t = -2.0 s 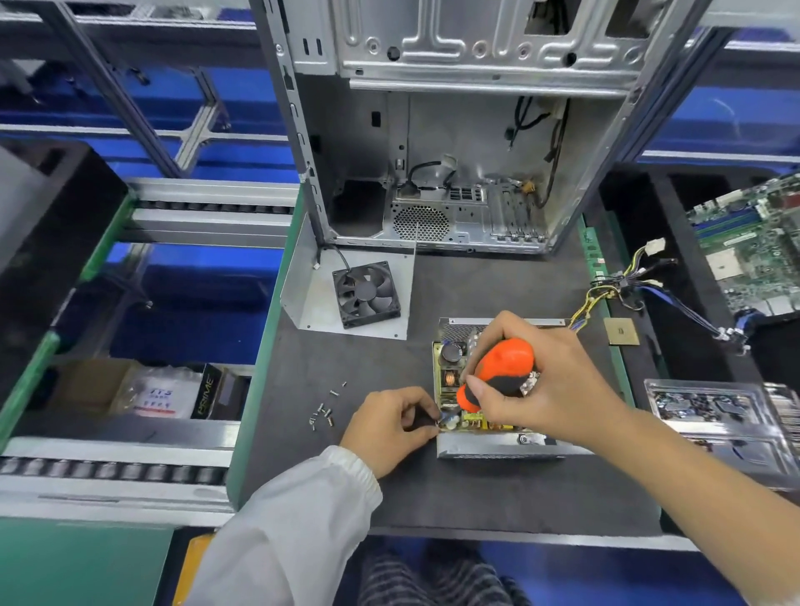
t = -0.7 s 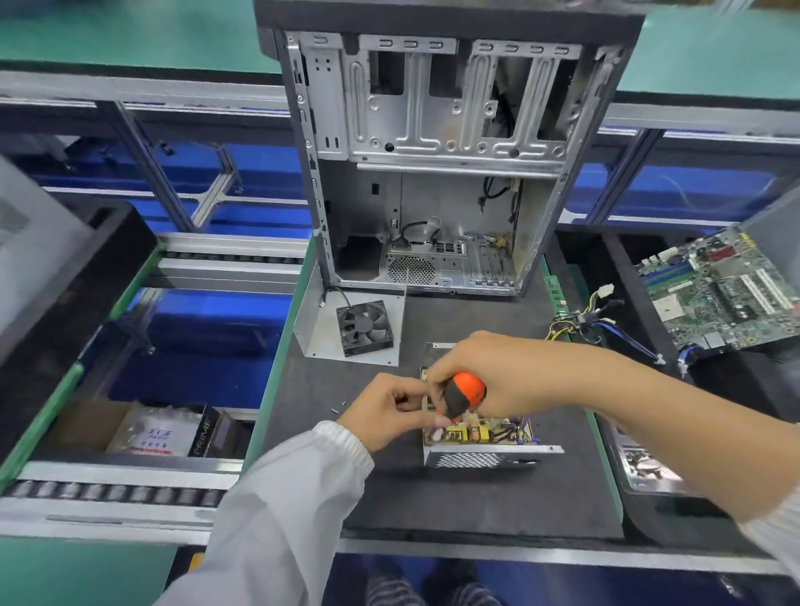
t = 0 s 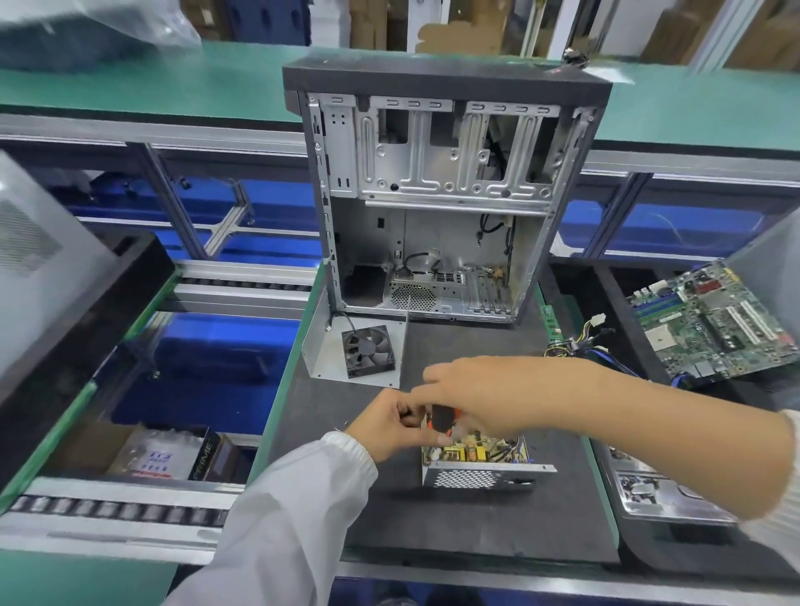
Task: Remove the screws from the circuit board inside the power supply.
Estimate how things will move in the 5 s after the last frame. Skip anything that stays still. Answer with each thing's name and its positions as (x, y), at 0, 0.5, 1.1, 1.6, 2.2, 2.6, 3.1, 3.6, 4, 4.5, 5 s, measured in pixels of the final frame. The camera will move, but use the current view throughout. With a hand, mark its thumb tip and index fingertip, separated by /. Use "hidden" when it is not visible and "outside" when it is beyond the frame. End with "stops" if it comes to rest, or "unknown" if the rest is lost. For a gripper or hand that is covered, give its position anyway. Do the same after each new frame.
orange and black screwdriver: (442, 417) (449, 422) (448, 410) (440, 403) (448, 408) (439, 406) (435, 404) (442, 406) (444, 392) (446, 396) (446, 405)
left hand: (450, 439)/(431, 433) (453, 444)/(453, 433) (456, 429)/(440, 427) (447, 427)/(422, 424) (455, 427)/(450, 416) (451, 425)/(436, 409) (447, 421)/(434, 407) (452, 421)/(433, 406) (458, 422)/(464, 388) (453, 428)/(436, 405) (456, 428)/(453, 401)
right hand: (446, 435)/(420, 410) (451, 428)/(424, 408) (456, 407)/(421, 385) (455, 403)/(426, 387) (457, 415)/(422, 393) (441, 391)/(426, 375) (425, 395)/(426, 383) (419, 391)/(439, 374) (414, 382)/(452, 364) (417, 397)/(452, 371) (417, 389)/(455, 372)

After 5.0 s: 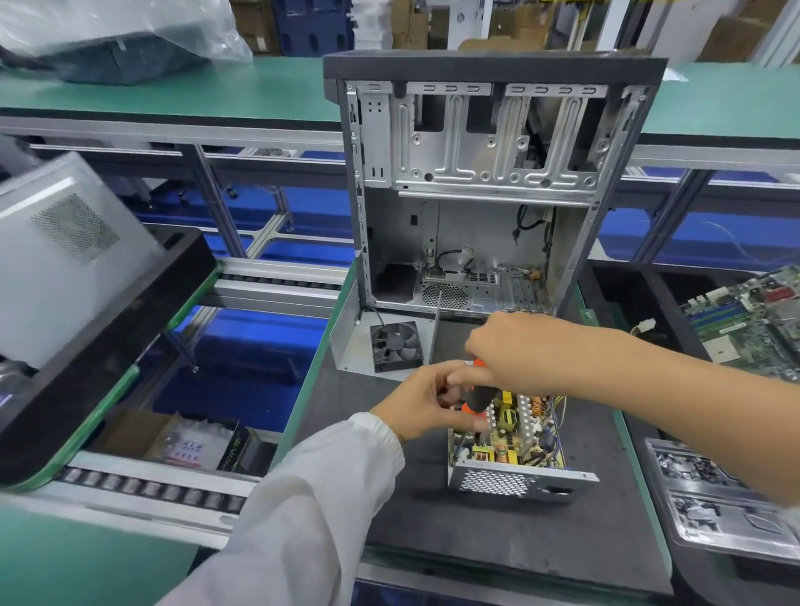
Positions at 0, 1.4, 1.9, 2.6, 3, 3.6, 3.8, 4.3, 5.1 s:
orange and black screwdriver: (476, 396) (482, 358) (563, 324) (589, 361) (577, 380) (581, 384) (576, 389) (562, 387) (570, 405)
left hand: (486, 424)/(484, 395) (419, 423)/(417, 433) (478, 350)/(481, 375) (526, 368)/(517, 393) (522, 376)/(513, 384) (521, 380)/(512, 385) (520, 381)/(512, 385) (543, 429)/(531, 428) (582, 445)/(564, 438)
right hand: (446, 377)/(486, 362) (470, 353)/(482, 340) (555, 299)/(566, 307) (569, 332)/(576, 344) (551, 363)/(562, 363) (555, 370)/(566, 367) (548, 383)/(559, 375) (544, 408)/(546, 378) (539, 389)/(559, 372)

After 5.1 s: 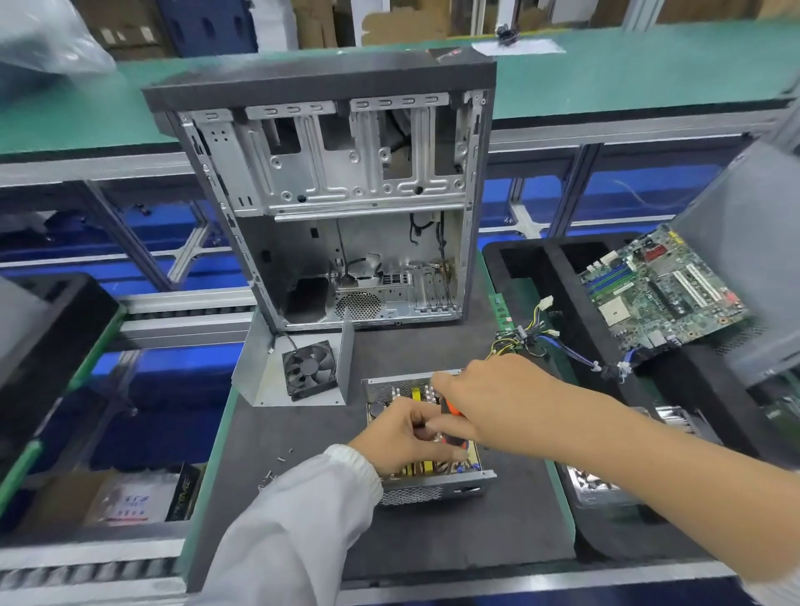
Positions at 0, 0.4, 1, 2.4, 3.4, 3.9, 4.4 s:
orange and black screwdriver: (452, 419) (455, 429) (458, 438) (459, 427) (457, 421) (459, 426) (460, 427)
left hand: (472, 450)/(462, 442) (483, 446)/(471, 447) (486, 448)/(482, 438) (488, 451)/(480, 447) (482, 448)/(480, 431) (486, 446)/(483, 432) (479, 442)/(479, 435)
right hand: (420, 411)/(443, 385) (473, 425)/(453, 405) (458, 417)/(462, 398) (476, 413)/(446, 393) (443, 411)/(451, 371) (471, 420)/(437, 401) (467, 405)/(441, 383)

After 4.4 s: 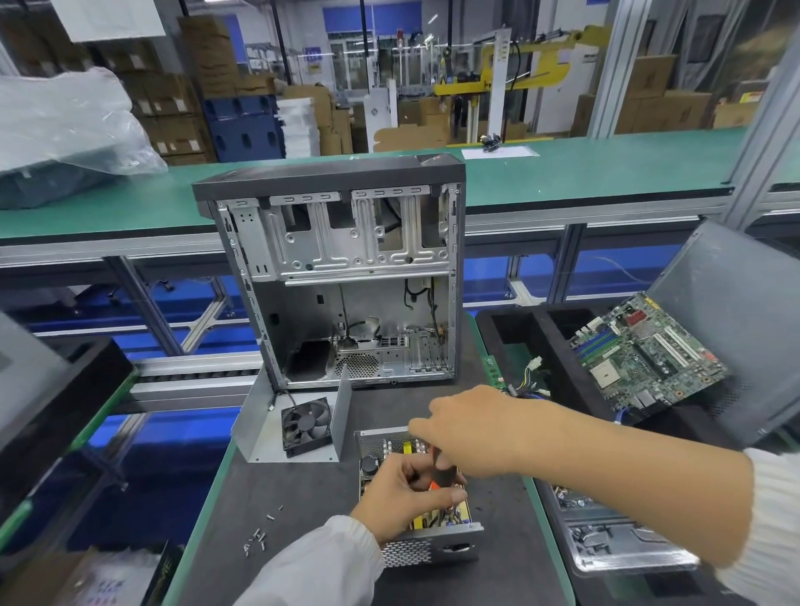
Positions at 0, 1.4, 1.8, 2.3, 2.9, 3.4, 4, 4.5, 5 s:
orange and black screwdriver: (442, 471) (442, 467) (441, 467) (439, 455) (440, 466) (436, 455) (465, 374) (480, 373) (446, 380)
left hand: (464, 491)/(463, 483) (466, 492)/(465, 482) (462, 495)/(461, 478) (463, 491)/(463, 478) (465, 489)/(465, 465) (432, 460)/(440, 464) (367, 428)/(395, 441) (385, 422)/(407, 454) (414, 496)/(416, 491)
right hand: (448, 448)/(425, 428) (449, 447)/(423, 432) (399, 438)/(442, 411) (427, 477)/(416, 434) (418, 455)/(434, 420) (437, 444)/(415, 436) (472, 341)/(471, 344) (493, 343)/(494, 355) (463, 384)/(459, 391)

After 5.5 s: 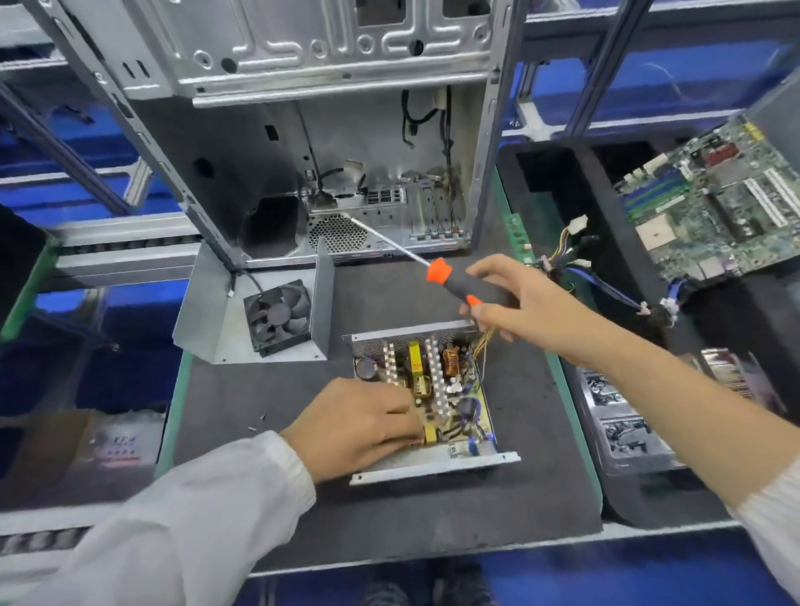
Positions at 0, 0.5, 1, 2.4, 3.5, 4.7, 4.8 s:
orange and black screwdriver: (450, 277) (438, 277) (440, 272) (512, 341) (471, 400) (477, 414) (466, 431)
open power supply with circuit board: (422, 401) (422, 401) (422, 401) (428, 400) (425, 403) (424, 425) (424, 425)
left hand: (420, 434)/(420, 437) (461, 426)/(443, 440) (453, 428)/(434, 445) (385, 328)/(416, 335) (417, 335)/(440, 361) (505, 437)/(504, 426) (507, 440)/(502, 417)
right hand: (469, 309)/(464, 286) (445, 303)/(442, 283) (446, 297)/(445, 283) (499, 317)/(507, 300) (437, 415)/(448, 381) (425, 420)/(481, 359) (437, 386)/(471, 348)

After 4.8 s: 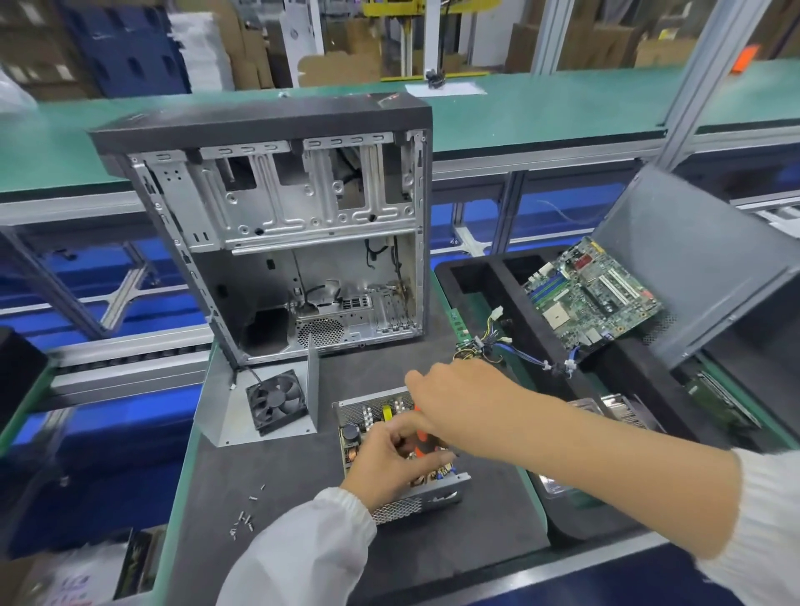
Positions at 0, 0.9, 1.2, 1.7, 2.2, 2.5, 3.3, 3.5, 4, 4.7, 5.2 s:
orange and black screwdriver: (424, 440) (426, 436) (426, 440) (425, 440) (424, 438) (422, 424) (422, 429) (423, 430) (436, 374) (449, 314) (404, 355)
left hand: (456, 454)/(448, 434) (454, 452)/(434, 456) (453, 456)/(449, 435) (453, 451)/(446, 429) (449, 448)/(446, 430) (451, 450)/(442, 442) (452, 445)/(435, 448) (450, 448)/(449, 432) (350, 393)/(384, 403) (402, 420)/(398, 425) (420, 473)/(418, 472)
right hand: (402, 410)/(421, 386) (443, 438)/(407, 418) (433, 408)/(423, 391) (425, 403)/(422, 388) (423, 411)/(419, 389) (413, 421)/(411, 386) (433, 429)/(402, 409) (403, 409)/(419, 383) (424, 336)/(447, 346) (483, 288)/(475, 301) (434, 349)/(424, 351)

